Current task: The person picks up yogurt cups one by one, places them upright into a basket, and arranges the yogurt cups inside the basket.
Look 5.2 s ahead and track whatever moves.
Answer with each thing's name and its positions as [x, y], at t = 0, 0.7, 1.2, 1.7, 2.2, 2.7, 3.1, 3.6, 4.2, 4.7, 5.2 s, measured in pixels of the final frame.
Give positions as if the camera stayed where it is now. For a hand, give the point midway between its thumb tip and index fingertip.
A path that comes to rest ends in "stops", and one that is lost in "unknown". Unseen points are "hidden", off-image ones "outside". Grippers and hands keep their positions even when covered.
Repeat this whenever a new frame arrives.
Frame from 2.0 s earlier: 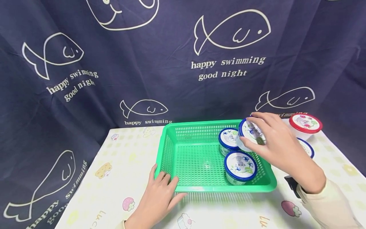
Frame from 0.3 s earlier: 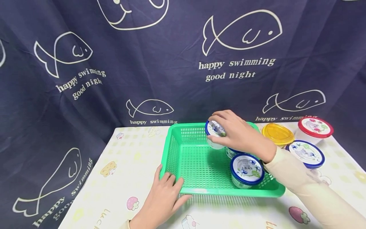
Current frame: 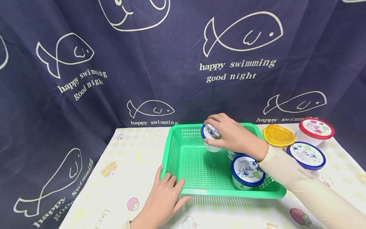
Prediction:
blue-lidded yogurt cup: [212, 135] [210, 139] [210, 143] [211, 144] [211, 144] stops
right hand: [208, 133] [205, 137] [204, 141] [205, 142] [207, 140] [219, 138] [225, 136] [235, 137] [246, 140] [259, 143] [274, 136]

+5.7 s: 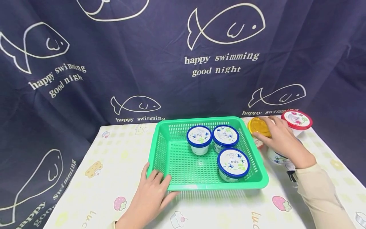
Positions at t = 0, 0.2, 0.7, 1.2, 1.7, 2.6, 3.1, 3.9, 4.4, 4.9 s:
yellow-lidded triangular yogurt cup: [261, 128] [261, 129] [262, 129] [264, 125] [269, 120] [267, 119] [251, 127] [215, 147] [205, 151] [202, 156]
right hand: [261, 127] [260, 127] [259, 127] [263, 124] [269, 118] [265, 122] [249, 131] [214, 151] [204, 151] [201, 157]

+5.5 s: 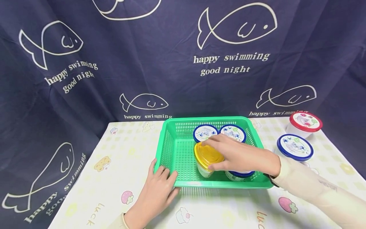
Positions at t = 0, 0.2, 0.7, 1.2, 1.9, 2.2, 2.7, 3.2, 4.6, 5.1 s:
right hand: [208, 158] [207, 159] [209, 163] [214, 159] [232, 156] [239, 152] [239, 153] [264, 135] [286, 138] [284, 142]

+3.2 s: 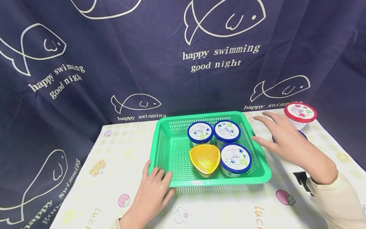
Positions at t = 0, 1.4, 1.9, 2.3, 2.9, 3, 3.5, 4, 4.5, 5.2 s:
blue-lidded yogurt cup: [289, 137] [287, 142] [286, 142] [287, 140] [287, 135] [287, 135] [283, 133] [264, 124] [235, 118] [198, 118]
right hand: [258, 130] [281, 131] [279, 135] [280, 132] [281, 127] [279, 127] [275, 124] [258, 119] [229, 116] [193, 117]

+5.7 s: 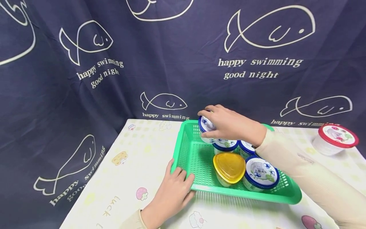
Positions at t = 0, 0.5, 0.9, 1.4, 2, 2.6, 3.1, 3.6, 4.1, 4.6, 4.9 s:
blue-lidded yogurt cup: [209, 128] [197, 134] [197, 138] [198, 142] stops
right hand: [204, 125] [191, 132] [190, 138] [190, 141] [188, 141] [190, 139] [201, 132] [213, 130] [232, 130] [250, 133] [262, 136]

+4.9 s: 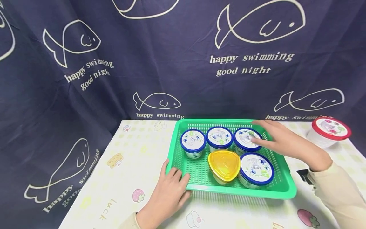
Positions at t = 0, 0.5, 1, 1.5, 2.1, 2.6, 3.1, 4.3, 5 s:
red-lidded yogurt cup: [330, 131] [330, 131] [330, 131] [327, 127] [326, 127] [323, 126] [317, 121] [300, 120] [289, 122]
right hand: [256, 133] [273, 132] [305, 119] [319, 119] [325, 121] [323, 121] [317, 116] [297, 118] [284, 123]

